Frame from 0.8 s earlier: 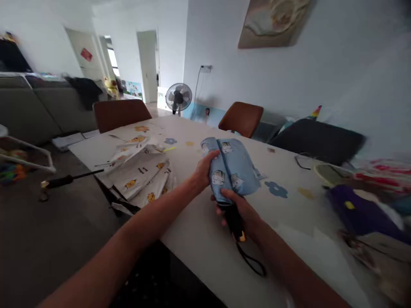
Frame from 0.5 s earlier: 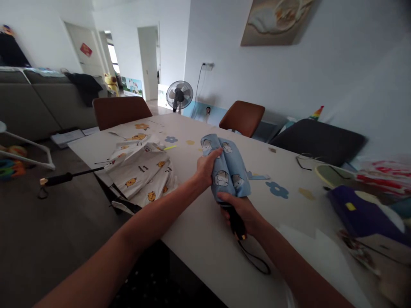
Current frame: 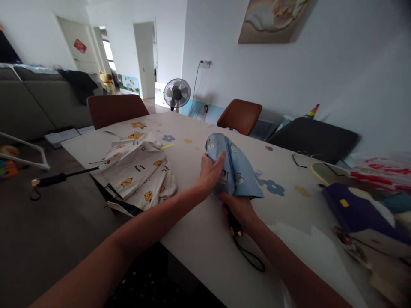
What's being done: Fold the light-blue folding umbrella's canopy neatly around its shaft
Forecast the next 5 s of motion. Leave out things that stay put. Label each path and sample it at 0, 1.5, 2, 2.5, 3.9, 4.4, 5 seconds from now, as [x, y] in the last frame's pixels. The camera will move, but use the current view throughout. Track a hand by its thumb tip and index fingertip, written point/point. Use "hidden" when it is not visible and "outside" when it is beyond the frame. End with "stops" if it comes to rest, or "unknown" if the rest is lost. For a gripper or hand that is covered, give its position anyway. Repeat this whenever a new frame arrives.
light-blue folding umbrella: [229, 177] [252, 176] [257, 178] [244, 171] [232, 176] [226, 177] [223, 178]
left hand: [226, 153]/[216, 154] [258, 169]/[249, 162] [260, 174]/[255, 163] [239, 142]/[238, 138] [227, 144]/[223, 142] [222, 147]/[222, 151] [220, 151]/[220, 155]
right hand: [217, 194]/[224, 203] [222, 195]/[222, 186] unknown

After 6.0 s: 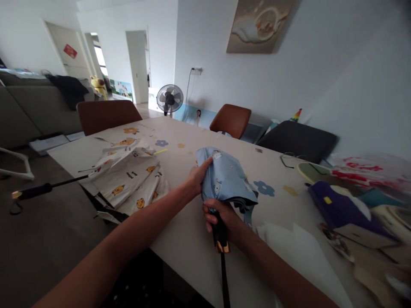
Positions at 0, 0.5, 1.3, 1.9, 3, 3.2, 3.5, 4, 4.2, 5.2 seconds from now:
light-blue folding umbrella: [220, 184] [227, 191] [226, 188] [217, 184] [218, 185] [217, 185] [218, 186] [212, 184] [213, 181] [227, 183]
left hand: [214, 157]/[213, 165] [221, 168]/[223, 161] [242, 167]/[246, 172] [180, 166]/[181, 167] [190, 188]/[207, 192] [188, 190]/[208, 194] [186, 191]/[208, 196] [191, 178]/[196, 166] [185, 166]/[191, 156] [222, 139]/[221, 145]
right hand: [204, 200]/[206, 209] [206, 198]/[209, 203] [207, 198]/[208, 202] [205, 199]/[208, 203] [205, 199]/[209, 204] [209, 190]/[209, 202] [215, 185]/[210, 197] [205, 199]/[208, 208] [206, 201]/[210, 211] [204, 204]/[214, 219]

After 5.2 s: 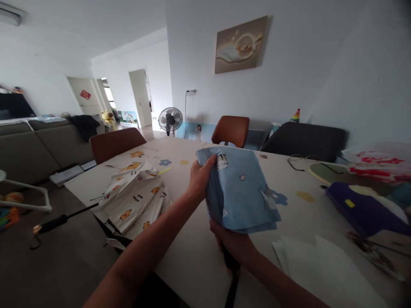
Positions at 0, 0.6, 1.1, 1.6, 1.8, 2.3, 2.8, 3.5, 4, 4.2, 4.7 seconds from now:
light-blue folding umbrella: [228, 197] [219, 200] [223, 196] [228, 194] [231, 192] [222, 195] [217, 193] [219, 193] [218, 192] [218, 192] [225, 195]
left hand: [215, 155]/[217, 160] [195, 151]/[194, 154] [204, 161]/[198, 163] [218, 174]/[206, 165] [224, 178]/[213, 167] [218, 172]/[218, 174] [211, 171]/[210, 171] [214, 173]/[218, 175] [212, 171]/[216, 173] [211, 171]/[217, 173] [218, 177]/[219, 182]
right hand: [209, 222]/[220, 238] [208, 233]/[220, 252] [212, 221]/[217, 233] [208, 215]/[216, 232] [211, 215]/[219, 233] [210, 224]/[216, 235] [207, 217]/[213, 226] [210, 215]/[215, 227] [208, 213]/[204, 208] [207, 214]/[204, 211] [209, 220]/[216, 232]

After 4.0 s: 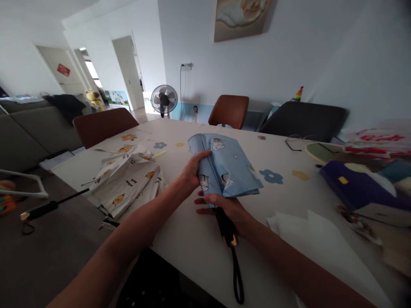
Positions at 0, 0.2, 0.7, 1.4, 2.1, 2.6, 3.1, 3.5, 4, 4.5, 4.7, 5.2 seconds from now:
light-blue folding umbrella: [216, 173] [217, 173] [223, 176] [222, 173] [219, 181] [223, 176] [227, 187] [229, 187] [225, 183] [216, 180] stops
left hand: [211, 152]/[215, 153] [210, 151]/[216, 154] [216, 157]/[218, 163] [212, 154]/[218, 160] [213, 157]/[223, 165] [214, 155]/[226, 165] [247, 180]/[259, 176] [248, 183]/[254, 182] [211, 146]/[224, 144] [169, 177]/[173, 181] [172, 178]/[175, 182] [166, 180]/[173, 184]
right hand: [206, 194]/[202, 189] [205, 196]/[201, 193] [207, 200]/[214, 212] [204, 199]/[209, 209] [211, 189]/[201, 199] [208, 197]/[211, 206] [206, 199]/[210, 203] [207, 200]/[211, 205] [206, 199]/[210, 205] [207, 196]/[212, 202] [209, 191]/[214, 199] [211, 189]/[216, 201]

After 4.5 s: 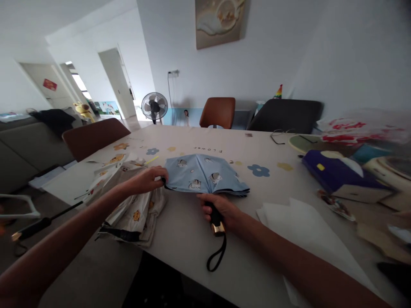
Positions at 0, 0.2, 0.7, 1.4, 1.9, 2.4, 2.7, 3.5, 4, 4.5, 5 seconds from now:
light-blue folding umbrella: [205, 179] [206, 178] [206, 179] [203, 179] [203, 179] [202, 179] [202, 180] [199, 180] [200, 180] [202, 181] [213, 171]
left hand: [161, 181]/[165, 184] [164, 182]/[168, 185] [159, 184]/[166, 187] [180, 151]/[182, 154] [184, 153]/[180, 159] [178, 155]/[175, 162] [179, 162]/[180, 167] [170, 160]/[175, 159] [175, 168]/[176, 170] [168, 167]/[171, 164] [198, 165]/[202, 155]
right hand: [198, 195]/[203, 200] [200, 190]/[205, 196] [201, 188]/[207, 198] [200, 195]/[205, 206] [201, 194]/[206, 206] [202, 193]/[207, 204] [202, 195]/[208, 205] [204, 195]/[210, 206] [203, 193]/[210, 203] [205, 191]/[213, 201] [209, 188]/[214, 196]

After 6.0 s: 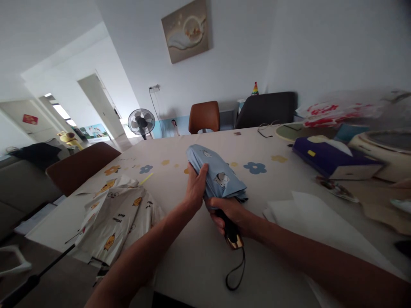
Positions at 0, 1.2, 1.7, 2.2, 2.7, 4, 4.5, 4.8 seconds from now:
light-blue folding umbrella: [214, 181] [208, 185] [206, 184] [204, 189] [203, 194] [206, 192] [198, 193] [198, 193]
left hand: [207, 163]/[200, 159] [197, 164]/[205, 167] [195, 166]/[200, 167] [184, 161]/[189, 164] [166, 167]/[167, 167] [184, 157]/[188, 154] [155, 200]/[153, 204] [153, 201]/[153, 205]
right hand: [207, 204]/[213, 212] [205, 212]/[212, 219] [201, 211]/[199, 221] [202, 217]/[208, 224] [197, 220]/[202, 227] [198, 214]/[203, 217] [195, 209]/[201, 214] [208, 188]/[204, 211]

